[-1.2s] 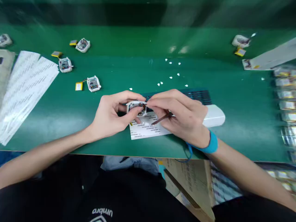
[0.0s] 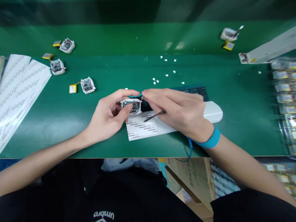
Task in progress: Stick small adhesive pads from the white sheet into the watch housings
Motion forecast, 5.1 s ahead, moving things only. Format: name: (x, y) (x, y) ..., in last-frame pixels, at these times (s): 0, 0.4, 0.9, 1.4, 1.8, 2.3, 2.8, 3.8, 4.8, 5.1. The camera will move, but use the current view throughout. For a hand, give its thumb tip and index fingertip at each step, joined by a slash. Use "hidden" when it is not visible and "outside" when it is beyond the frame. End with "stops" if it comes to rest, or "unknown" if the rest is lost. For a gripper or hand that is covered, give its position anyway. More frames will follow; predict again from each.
metal tweezers: (155, 115) (152, 121) (145, 129) (155, 104) (163, 97) (172, 90) (182, 83) (166, 87) (178, 78) (197, 75)
white watch housing with battery: (131, 106) (131, 108) (130, 113) (133, 115) (135, 113) (140, 119) (148, 136) (145, 133) (150, 131) (139, 117)
left hand: (134, 108)/(140, 97) (135, 108)/(133, 103) (136, 114)/(128, 115) (139, 115)/(132, 115) (143, 111)/(140, 105) (145, 122)/(146, 122) (143, 136)/(146, 135) (142, 131)/(147, 127) (140, 129)/(149, 129) (141, 116)/(149, 112)
right hand: (152, 98)/(139, 94) (153, 103)/(139, 101) (149, 109)/(134, 104) (136, 109)/(137, 110) (143, 101)/(139, 109) unknown

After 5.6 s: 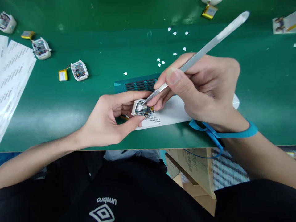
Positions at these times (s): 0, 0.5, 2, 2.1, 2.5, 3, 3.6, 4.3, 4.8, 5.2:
metal tweezers: (192, 62) (192, 60) hidden (163, 92) (199, 74) (162, 108) (160, 111) (157, 115) (162, 111) (164, 111)
white watch housing with battery: (142, 109) (141, 108) hidden hidden hidden (122, 64) (112, 70) (111, 72) (116, 70) (115, 71)
thin black adhesive strip: hidden hidden hidden (127, 75) (143, 40) (124, 80) (121, 84) stops

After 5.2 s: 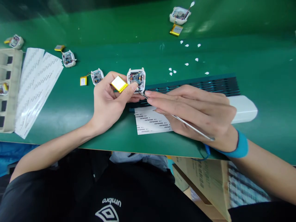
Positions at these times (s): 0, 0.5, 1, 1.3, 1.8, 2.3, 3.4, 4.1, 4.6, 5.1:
metal tweezers: (176, 118) (185, 114) (188, 117) (181, 122) (201, 137) (186, 101) (186, 105) (172, 111) (164, 120) (172, 108)
white watch housing with battery: (136, 81) (135, 77) hidden (105, 4) (88, 16) stops
white watch housing with battery: (179, 15) (179, 15) (179, 15) (179, 15) (171, 58) (163, 100) (149, 106) (150, 106) (146, 109) (151, 113)
left hand: (142, 82)/(128, 84) (144, 83)/(128, 83) (130, 53)/(113, 52) (102, 19)/(105, 18) unknown
right hand: (157, 109)/(146, 104) (162, 105)/(151, 100) (166, 104)/(159, 97) (167, 108)/(157, 104) (179, 129)/(165, 118) (171, 96)/(165, 89) (166, 93)/(157, 95) (180, 91)/(159, 95) (166, 107)/(148, 102) unknown

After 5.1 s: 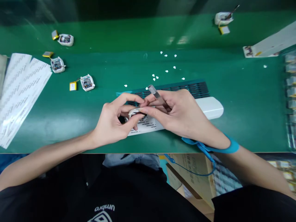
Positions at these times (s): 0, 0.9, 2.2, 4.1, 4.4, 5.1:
metal tweezers: (154, 109) (165, 87) (166, 81) (145, 114) (163, 103) (159, 113)
white watch housing with battery: (137, 114) (143, 120) (144, 115) (117, 122) (117, 124) (116, 81)
thin black adhesive strip: hidden hidden hidden hidden (126, 86) (120, 91)
left hand: (144, 113)/(142, 106) (142, 121)/(145, 120) (146, 123)/(153, 113) (117, 117)/(117, 123) (119, 121)/(123, 127) (121, 83)/(108, 89)

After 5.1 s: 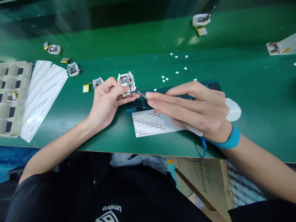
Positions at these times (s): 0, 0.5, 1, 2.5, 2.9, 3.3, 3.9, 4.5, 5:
metal tweezers: (170, 115) (164, 120) (163, 117) (168, 118) (171, 120) (183, 117) (179, 111) (171, 115) (173, 124)
white watch housing with battery: (127, 83) (127, 89) (128, 86) (113, 46) (79, 33) stops
white watch housing with battery: (201, 20) (201, 20) (201, 20) (201, 20) (201, 20) outside hidden (141, 113) (143, 108)
left hand: (132, 85)/(119, 91) (134, 86)/(117, 97) (136, 85)/(122, 94) (115, 48)/(106, 38) (146, 21)/(147, 20) (176, 22)/(174, 24) (164, 99)/(164, 93) (153, 107)/(158, 92) (152, 104)/(162, 101)
right hand: (158, 106)/(143, 104) (154, 112)/(139, 111) (150, 108)/(137, 107) (158, 111)/(152, 102) (167, 113)/(157, 109) (172, 111)/(154, 104) (166, 108)/(159, 97) (163, 102)/(150, 99) (162, 111)/(150, 104)

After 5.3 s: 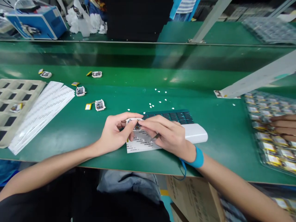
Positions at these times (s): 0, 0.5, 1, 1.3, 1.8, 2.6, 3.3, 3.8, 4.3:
metal tweezers: (155, 138) (156, 130) (173, 99) (168, 103) (148, 135) (158, 119) (160, 119) (160, 119) (176, 106)
white watch housing with battery: (134, 124) (138, 127) (137, 126) (137, 125) (137, 125) (139, 128) (142, 139) (142, 139) (145, 133)
left hand: (139, 121)/(145, 121) (144, 123)/(145, 126) (142, 123)/(143, 123) (140, 122)/(141, 119) (141, 125)/(135, 120) (145, 131)/(138, 127) (144, 139)/(145, 140) (145, 139)/(145, 140) (148, 138)/(151, 130)
right hand: (148, 126)/(139, 123) (151, 119)/(144, 118) (166, 101)/(159, 94) (161, 104)/(154, 93) (153, 122)/(141, 119) (138, 125)/(141, 128) (149, 120)/(155, 128) (149, 123)/(154, 129) (167, 97)/(163, 112)

